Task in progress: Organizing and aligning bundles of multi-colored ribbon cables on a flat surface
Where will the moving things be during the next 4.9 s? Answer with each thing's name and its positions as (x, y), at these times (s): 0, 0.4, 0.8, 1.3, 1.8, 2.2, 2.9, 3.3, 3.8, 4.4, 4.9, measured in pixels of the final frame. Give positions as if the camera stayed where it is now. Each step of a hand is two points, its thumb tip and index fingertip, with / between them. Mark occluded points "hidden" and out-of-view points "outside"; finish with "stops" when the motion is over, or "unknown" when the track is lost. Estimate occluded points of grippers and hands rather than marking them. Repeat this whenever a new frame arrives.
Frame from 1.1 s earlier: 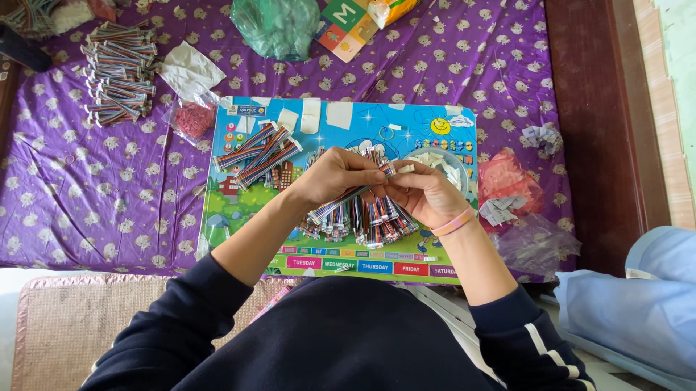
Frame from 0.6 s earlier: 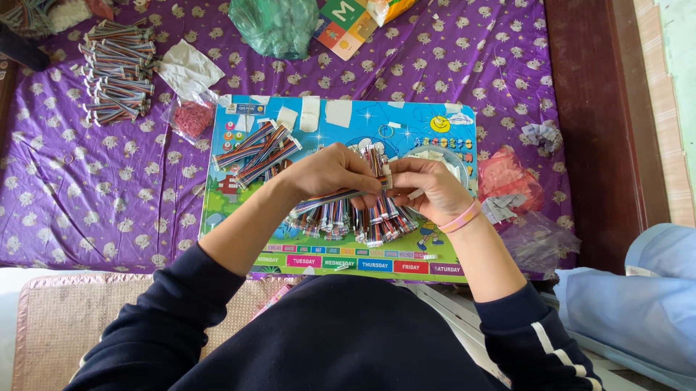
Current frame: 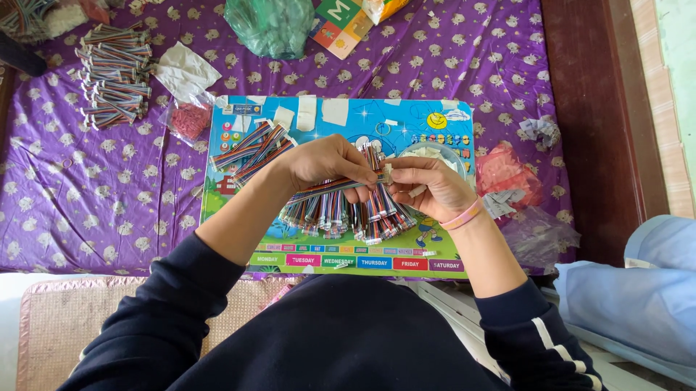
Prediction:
multi-colored ribbon cable: (335, 187) (335, 188) (335, 189) (337, 191) (339, 190) (341, 190) (341, 191) (342, 186) (353, 184) (360, 178) (365, 175)
right hand: (395, 176)/(385, 163) (397, 178)/(388, 165) (396, 177)/(389, 169) (386, 185)/(386, 177) (391, 181)/(391, 177) (388, 184)/(388, 178) (393, 185)/(391, 179) (392, 178)/(391, 175) stops

